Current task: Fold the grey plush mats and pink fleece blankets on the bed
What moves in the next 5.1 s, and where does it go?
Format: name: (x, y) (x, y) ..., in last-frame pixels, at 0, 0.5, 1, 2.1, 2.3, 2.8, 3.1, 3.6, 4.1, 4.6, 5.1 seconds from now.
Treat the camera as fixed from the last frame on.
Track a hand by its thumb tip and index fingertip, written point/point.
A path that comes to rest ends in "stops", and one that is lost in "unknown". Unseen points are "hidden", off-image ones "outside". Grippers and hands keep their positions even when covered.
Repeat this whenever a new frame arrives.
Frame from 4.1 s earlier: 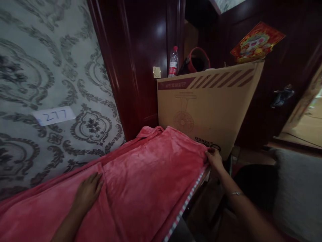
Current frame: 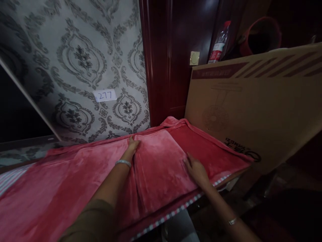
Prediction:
pink fleece blanket: (138, 175) (140, 175) (139, 176) (137, 176) (135, 171) (135, 172) (134, 177) (139, 173) (136, 175) (132, 177) (133, 169)
right hand: (184, 159)/(185, 153) (176, 146)/(175, 147) (183, 161)/(185, 159) (163, 179)/(156, 177) (164, 144)/(162, 138) (161, 142)/(161, 137) (162, 141)/(163, 136) (165, 164)/(166, 152) (167, 162)/(167, 153) (166, 159)/(165, 150) (157, 141)/(157, 136)

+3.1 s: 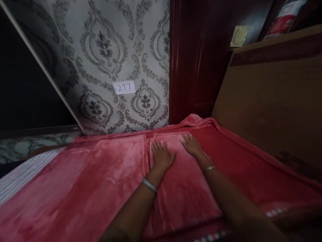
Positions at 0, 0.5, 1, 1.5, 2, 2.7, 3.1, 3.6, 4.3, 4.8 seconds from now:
pink fleece blanket: (148, 176) (155, 175) (151, 177) (147, 179) (148, 169) (148, 174) (151, 175) (151, 169) (149, 179) (154, 182)
left hand: (175, 153)/(164, 143) (184, 176)/(176, 158) (183, 211)/(179, 176) (180, 206)/(179, 184) (187, 212)/(188, 177) (179, 169)/(177, 155) (169, 145)/(162, 138) (167, 144)/(159, 138) (166, 160)/(166, 150) (161, 163)/(161, 157)
right hand: (182, 141)/(183, 135) (185, 170)/(187, 156) (188, 169)/(188, 157) (186, 164)/(186, 152) (176, 141)/(176, 134) (180, 138)/(181, 131) (179, 145)/(180, 137) (185, 143)/(187, 137) (166, 214)/(160, 194) (208, 236)/(194, 216)

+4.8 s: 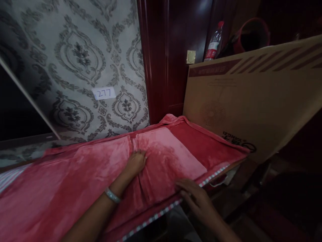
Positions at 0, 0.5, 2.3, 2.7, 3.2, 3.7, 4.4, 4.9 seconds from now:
pink fleece blanket: (141, 171) (139, 172) (107, 182) (117, 175) (96, 190) (100, 188) (97, 191) (94, 190)
left hand: (146, 156)/(146, 153) (140, 149)/(140, 143) unknown
right hand: (182, 192)/(173, 185) (198, 176)/(194, 170) (107, 232)/(93, 200) (152, 193)/(139, 168) (138, 215)/(117, 190) (147, 209)/(123, 190) (141, 213)/(115, 197) (137, 219)/(118, 196)

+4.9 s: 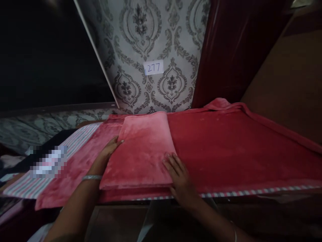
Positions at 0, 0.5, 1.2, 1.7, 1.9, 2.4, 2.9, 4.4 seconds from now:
pink fleece blanket: (142, 150) (142, 152) (150, 152) (148, 149) (149, 148) (149, 155) (149, 154) (146, 154)
left hand: (128, 140)/(127, 137) (123, 138)/(121, 133) (144, 130)/(141, 123) (139, 127)/(134, 123) (137, 127)/(133, 123) (138, 127)/(134, 123) (138, 126)/(134, 122) (135, 138)/(132, 128)
right hand: (177, 185)/(163, 161) (171, 184)/(161, 172) (146, 147)/(142, 141) (152, 126)/(154, 120) (151, 126)/(154, 120) (151, 128)/(155, 121) (146, 158)/(145, 143) (150, 139)/(151, 125)

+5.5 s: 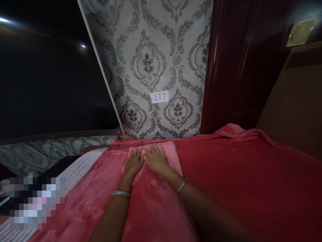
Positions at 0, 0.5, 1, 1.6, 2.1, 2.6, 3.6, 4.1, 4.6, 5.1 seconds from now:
pink fleece blanket: (153, 188) (156, 185) (159, 194) (153, 193) (156, 192) (152, 191) (149, 187) (180, 193) (180, 201) (180, 198)
right hand: (146, 158)/(146, 150) (158, 150)/(160, 145) (172, 152)/(175, 144) (146, 194)/(149, 174) (167, 185)/(166, 169) (198, 207)/(189, 183) (185, 192)/(179, 184) (212, 101)/(206, 107) (201, 152)/(197, 146) (180, 158)/(180, 151)

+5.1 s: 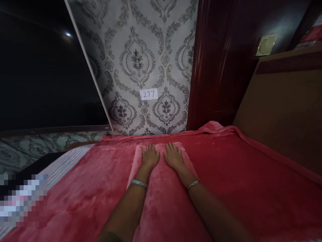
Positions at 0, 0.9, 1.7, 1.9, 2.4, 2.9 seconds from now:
left hand: (158, 152)/(154, 146) (152, 150)/(152, 143) (153, 151)/(158, 149) (154, 153)/(158, 152) (154, 154)/(158, 155) (157, 151)/(159, 147)
right hand: (166, 153)/(167, 146) (171, 144)/(168, 142) (173, 148)/(170, 146) (174, 149)/(171, 149) (176, 152)/(173, 153) (173, 151)/(171, 146)

